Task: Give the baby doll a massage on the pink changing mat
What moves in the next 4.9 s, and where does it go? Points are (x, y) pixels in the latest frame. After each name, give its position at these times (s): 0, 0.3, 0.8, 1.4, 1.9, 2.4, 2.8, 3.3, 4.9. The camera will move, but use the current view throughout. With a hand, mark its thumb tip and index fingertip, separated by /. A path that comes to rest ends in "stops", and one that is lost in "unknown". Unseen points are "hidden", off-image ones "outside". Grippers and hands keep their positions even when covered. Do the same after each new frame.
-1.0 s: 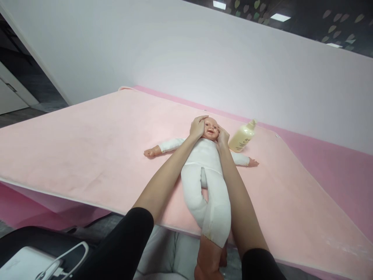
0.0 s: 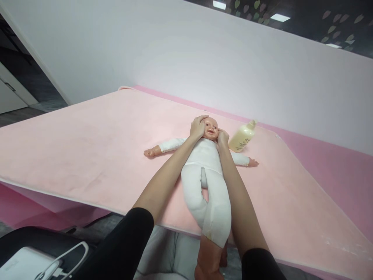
left hand: (202, 120)/(209, 117) (207, 120)/(209, 116) (204, 120)/(209, 117) (203, 120)/(209, 116) (202, 120)/(208, 116) (203, 119)/(208, 116) (205, 120)/(209, 116) (211, 132)/(207, 116) (207, 129)/(205, 115)

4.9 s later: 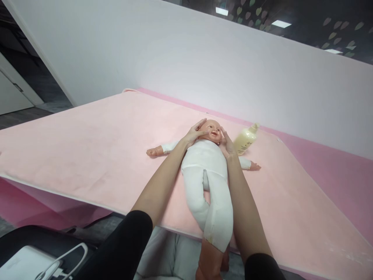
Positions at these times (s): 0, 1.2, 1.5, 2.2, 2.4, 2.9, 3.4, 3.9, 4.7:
baby doll with white cloth body: (206, 167) (206, 168) (206, 167) (206, 167) (206, 168) (207, 162) (206, 159) (206, 160) (206, 165)
left hand: (210, 132)/(207, 118) (206, 129)/(205, 119) (200, 127)/(200, 121) (194, 145)/(195, 145) (193, 148)/(190, 149) (198, 145)/(194, 152) (196, 139)/(197, 140) (202, 143)/(198, 142) (195, 135)/(199, 139)

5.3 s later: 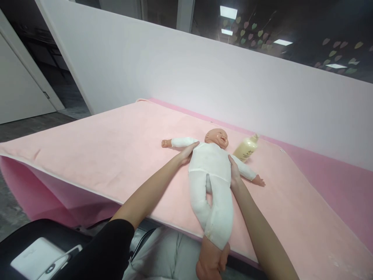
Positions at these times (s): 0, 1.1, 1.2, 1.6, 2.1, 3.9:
left hand: (200, 142)/(203, 146) (200, 142)/(204, 146) (200, 142)/(204, 147) (200, 142)/(204, 146) (196, 141)/(195, 141) (168, 130)/(169, 132)
right hand: (227, 155)/(217, 153) (226, 156)/(218, 154) (226, 156)/(218, 154) (226, 156)/(218, 154) (232, 158)/(225, 155) (261, 170)/(261, 166)

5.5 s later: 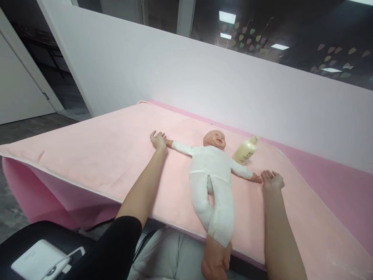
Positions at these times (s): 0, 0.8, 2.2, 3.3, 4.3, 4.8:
left hand: (161, 135)/(156, 131) (192, 134)/(195, 129) (257, 138)/(260, 137) (255, 149)/(254, 153) (208, 159)/(210, 151) (205, 154)/(207, 148)

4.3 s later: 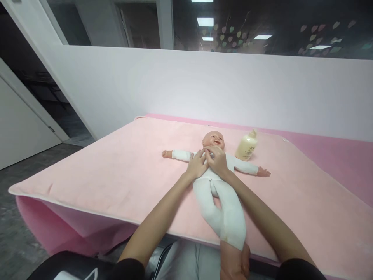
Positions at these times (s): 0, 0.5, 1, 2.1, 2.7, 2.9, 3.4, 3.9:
left hand: (211, 161)/(211, 152) (206, 156)/(207, 150) (206, 156)/(207, 150) (221, 169)/(225, 162) (210, 157)/(211, 150) (208, 156)/(210, 150) (213, 160)/(213, 164) (222, 170)/(224, 170)
right hand: (206, 150)/(202, 150) (210, 169)/(204, 167) (214, 166)/(210, 160) (224, 160)/(221, 155) (217, 172)/(211, 171) (216, 170)/(210, 167) (221, 163)/(217, 156) (222, 162)/(218, 156)

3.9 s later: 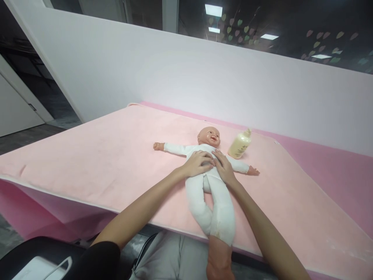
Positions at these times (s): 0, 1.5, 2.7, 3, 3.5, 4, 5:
left hand: (213, 166)/(215, 167) (216, 166)/(218, 168) (209, 158)/(211, 152) (205, 154)/(206, 147) (200, 150)/(199, 146) (192, 148)/(190, 149) (166, 140)/(165, 142)
right hand: (214, 159)/(211, 152) (213, 160)/(209, 154) (214, 165)/(208, 164) (210, 162)/(205, 157) (221, 157)/(218, 153) (229, 158)/(230, 161) (247, 160)/(244, 164)

